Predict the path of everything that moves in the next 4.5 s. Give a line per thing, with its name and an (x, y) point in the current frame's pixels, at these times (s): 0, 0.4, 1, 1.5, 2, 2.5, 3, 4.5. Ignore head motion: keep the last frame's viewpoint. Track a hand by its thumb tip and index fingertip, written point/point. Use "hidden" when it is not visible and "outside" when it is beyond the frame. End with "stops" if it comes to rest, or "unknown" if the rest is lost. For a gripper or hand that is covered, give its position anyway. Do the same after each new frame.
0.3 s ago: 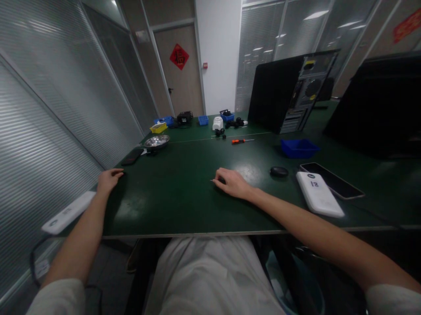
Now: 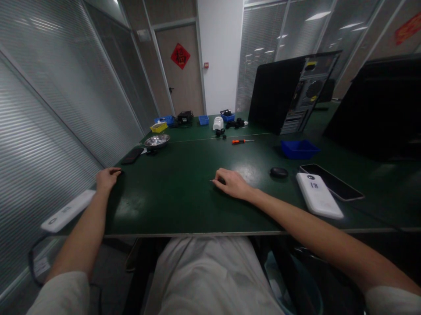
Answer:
small black part: (122, 171) (122, 172) (121, 173) (128, 168) (208, 182) stops
left hand: (120, 172)/(121, 171) (120, 172)/(120, 170) (121, 172)/(121, 172) (131, 168)/(130, 168) (208, 184)/(207, 185) (207, 184)/(209, 181) stops

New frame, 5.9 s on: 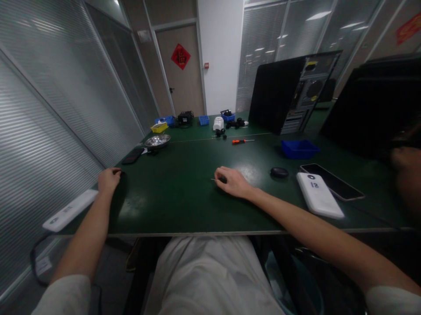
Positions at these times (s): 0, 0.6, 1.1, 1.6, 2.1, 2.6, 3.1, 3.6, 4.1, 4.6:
small black part: (122, 172) (122, 173) (123, 173) (123, 173) (123, 171) (208, 180) (209, 183) stops
left hand: (121, 173)/(120, 170) (122, 173)/(122, 171) (121, 173)/(122, 173) (124, 175)/(125, 175) (123, 173)/(124, 171) (205, 183)/(209, 179) (209, 185)/(211, 181) stops

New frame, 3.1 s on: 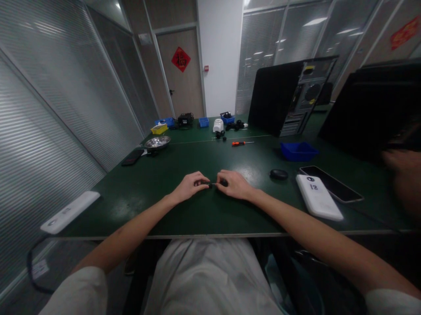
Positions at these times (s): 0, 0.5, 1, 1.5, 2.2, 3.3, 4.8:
small black part: (209, 185) (209, 185) (210, 186) (210, 186) (211, 184) (122, 173) (122, 174)
left hand: (209, 187)/(211, 183) (209, 187)/(211, 185) (208, 187)/(211, 186) (209, 187)/(211, 185) (207, 186)/(211, 182) (122, 174)/(122, 171) (122, 173)/(121, 173)

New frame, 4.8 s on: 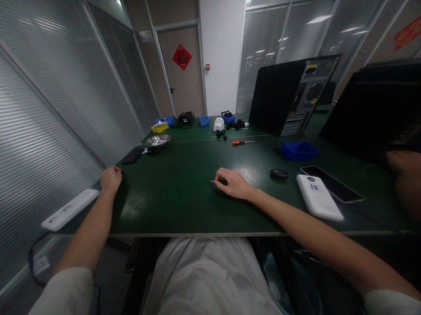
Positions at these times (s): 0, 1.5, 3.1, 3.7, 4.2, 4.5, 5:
small black part: (122, 172) (125, 173) hidden (210, 187) stops

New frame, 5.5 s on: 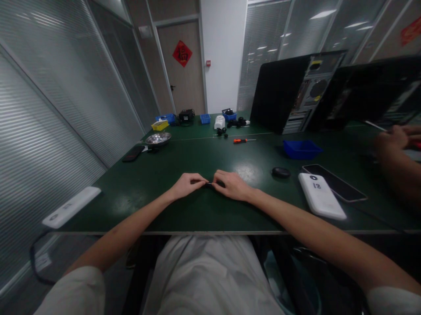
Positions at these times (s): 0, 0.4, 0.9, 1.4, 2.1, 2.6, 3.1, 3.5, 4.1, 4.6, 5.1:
small black part: (207, 183) (206, 181) (207, 183) (166, 167) (123, 170) (122, 171) (123, 171) (123, 170) (124, 170) (150, 167) (210, 181)
left hand: (205, 183)/(208, 183) (205, 179)/(208, 180) (206, 186)/(208, 183) (166, 170)/(167, 167) (124, 171)/(123, 168) (123, 172)/(123, 170) (123, 171)/(124, 173) (123, 171)/(122, 170) (126, 170)/(123, 169) (152, 169)/(149, 166) (209, 181)/(213, 180)

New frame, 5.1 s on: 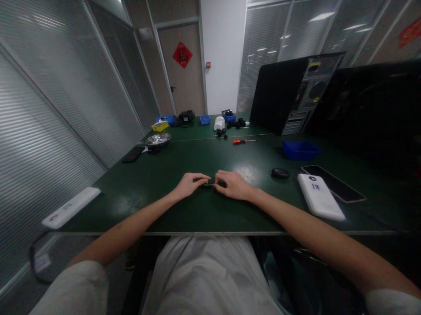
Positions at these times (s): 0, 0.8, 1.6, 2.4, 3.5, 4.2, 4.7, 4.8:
small black part: (210, 181) (209, 185) (209, 186) (206, 184) (179, 170) (127, 167) stops
left hand: (209, 182)/(213, 180) (207, 187)/(210, 185) (208, 187)/(210, 185) (205, 181)/(206, 180) (177, 172)/(180, 167) (126, 169)/(126, 165) stops
right hand: (216, 186)/(217, 186) (216, 186)/(218, 185) (214, 187)/(215, 185) (213, 187)/(215, 186) (219, 174)/(218, 184) stops

